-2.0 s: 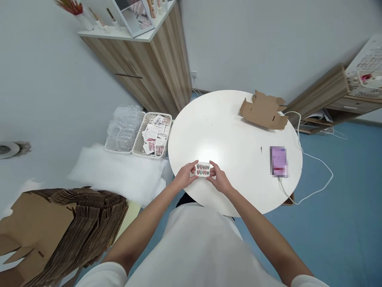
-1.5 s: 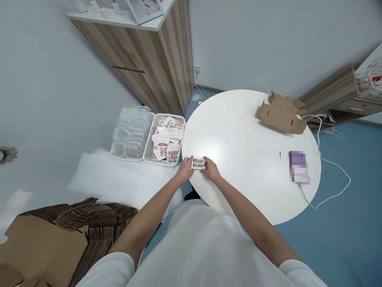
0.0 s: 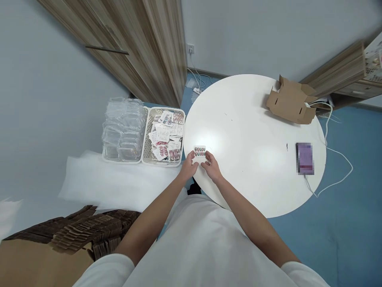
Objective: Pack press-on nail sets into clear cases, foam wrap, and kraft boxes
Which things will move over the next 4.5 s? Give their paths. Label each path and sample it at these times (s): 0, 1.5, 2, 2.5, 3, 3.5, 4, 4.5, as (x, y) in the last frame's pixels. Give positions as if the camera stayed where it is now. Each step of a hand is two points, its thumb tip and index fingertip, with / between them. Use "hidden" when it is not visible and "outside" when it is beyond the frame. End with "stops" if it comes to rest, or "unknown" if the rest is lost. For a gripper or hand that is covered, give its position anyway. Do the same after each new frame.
clear hinged plastic case: (127, 151) (127, 151) (127, 151) (129, 153) (127, 156) (194, 189) (270, 212) (280, 200)
left hand: (196, 163)/(194, 150) (154, 181)/(149, 174) (122, 161)/(116, 152) (125, 159)/(122, 148) (121, 161)/(116, 149) (184, 193)/(181, 179) (265, 215)/(256, 199) (276, 210)/(273, 197)
right hand: (203, 164)/(207, 151) (179, 177)/(176, 172) (133, 166)/(133, 154) (131, 166)/(135, 150) (131, 165)/(132, 152) (203, 193)/(204, 182) (288, 225)/(280, 203) (294, 217)/(288, 196)

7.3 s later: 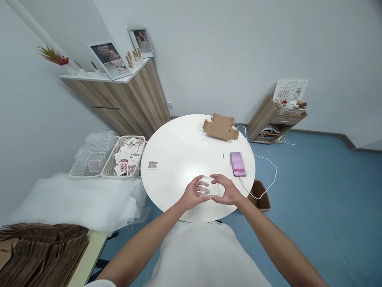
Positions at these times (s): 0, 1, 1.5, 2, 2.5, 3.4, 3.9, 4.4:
clear hinged plastic case: (210, 187) (211, 185) (209, 184) (208, 184) (205, 178) (204, 183) (204, 179) (203, 179)
left hand: (210, 199)/(205, 178) (210, 196)/(206, 177) (208, 194)/(204, 172) (207, 192)/(205, 173) (203, 186)/(201, 173) (195, 176)/(192, 170) (201, 187)/(199, 181) (198, 188)/(195, 180)
right hand: (214, 199)/(212, 185) (212, 196)/(214, 184) (211, 195)/(208, 177) (210, 192)/(206, 182) (214, 175)/(210, 173) (211, 183)/(210, 185) (208, 185)/(208, 182) (209, 184)/(210, 179)

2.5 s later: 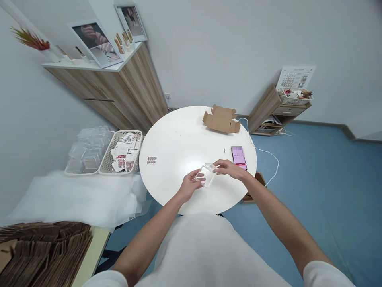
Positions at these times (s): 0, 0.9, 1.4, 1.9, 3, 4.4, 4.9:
white card of press-on nails: (152, 160) (152, 160) (152, 160) (152, 160) (153, 160) (205, 181) (206, 181)
left hand: (205, 183)/(202, 169) (196, 171)/(193, 165) (202, 182)/(200, 176) (200, 183)/(196, 175) (149, 166)/(152, 156) (201, 188)/(202, 175) (200, 188)/(202, 175)
right hand: (217, 172)/(212, 169) (213, 179)/(211, 180) (209, 180)/(210, 176) (210, 179)/(212, 173) (157, 165)/(160, 156) (209, 188)/(210, 176) (209, 188)/(209, 176)

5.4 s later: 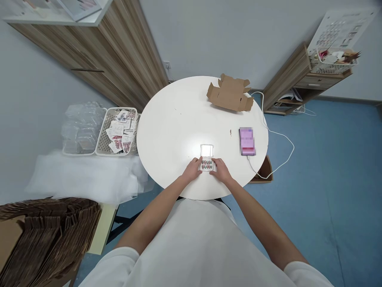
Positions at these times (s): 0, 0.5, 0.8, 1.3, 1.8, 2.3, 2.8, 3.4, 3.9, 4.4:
white card of press-on nails: (207, 165) (206, 166) (206, 171) (211, 172) (210, 172) (210, 170) (210, 172) (204, 169) (184, 164) (149, 148)
clear hinged plastic case: (207, 158) (206, 159) (206, 165) (211, 165) (210, 169) (209, 168) (210, 171) (204, 168) (185, 163) (150, 148)
left hand: (202, 173)/(203, 158) (200, 169)/(200, 164) (200, 171)/(199, 169) (202, 170)/(202, 168) (201, 171)/(201, 168) (203, 171)/(201, 167) (206, 172)/(201, 175) (200, 178)/(195, 164) (180, 172)/(177, 161) (146, 156)/(144, 148)
right hand: (211, 173)/(212, 160) (213, 170)/(212, 163) (214, 176)/(213, 168) (223, 159)/(217, 156) (220, 165)/(216, 160) (219, 167)/(216, 160) (214, 173)/(214, 171) (210, 172)/(213, 163) (188, 173)/(192, 156) (153, 156)/(157, 145)

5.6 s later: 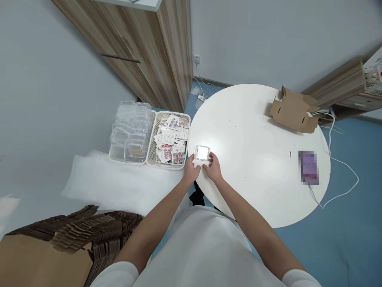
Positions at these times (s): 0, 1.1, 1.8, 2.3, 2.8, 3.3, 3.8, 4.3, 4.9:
white foam wrap sheet: (124, 183) (124, 183) (132, 188) (125, 191) (114, 201) (116, 202) (134, 190) (233, 175) (252, 171)
left hand: (199, 166)/(194, 154) (184, 220)/(179, 210) (166, 209)/(160, 196) (166, 210)/(162, 198) (148, 206)/(155, 205) (153, 204)/(150, 194) (167, 198)/(153, 196) (235, 187)/(218, 175) (244, 179)/(243, 162)
right hand: (205, 166)/(210, 153) (197, 203)/(193, 192) (172, 184)/(167, 176) (168, 185)/(168, 185) (154, 210)/(149, 202) (156, 193)/(155, 188) (195, 173)/(193, 172) (288, 188)/(280, 186) (282, 209)/(280, 198)

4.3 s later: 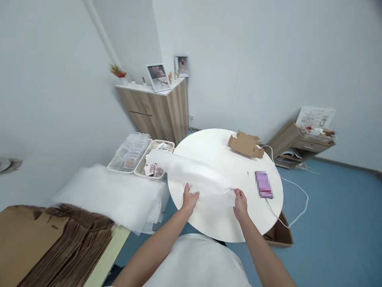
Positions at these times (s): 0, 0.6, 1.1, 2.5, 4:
white card of press-on nails: (179, 169) (179, 169) (179, 169) (182, 167) (226, 204)
clear hinged plastic case: (179, 169) (179, 169) (179, 169) (182, 167) (226, 204)
white foam wrap sheet: (197, 182) (217, 183) (223, 181) (221, 173) (222, 182)
left hand: (198, 192)/(187, 183) (210, 192)/(210, 177) (216, 204)/(216, 192) (177, 174)/(178, 170) (210, 225)/(213, 218)
right hand: (237, 191)/(234, 192) (242, 220)/(241, 209) (231, 213)/(229, 205) (185, 180)/(186, 172) (227, 232)/(225, 227)

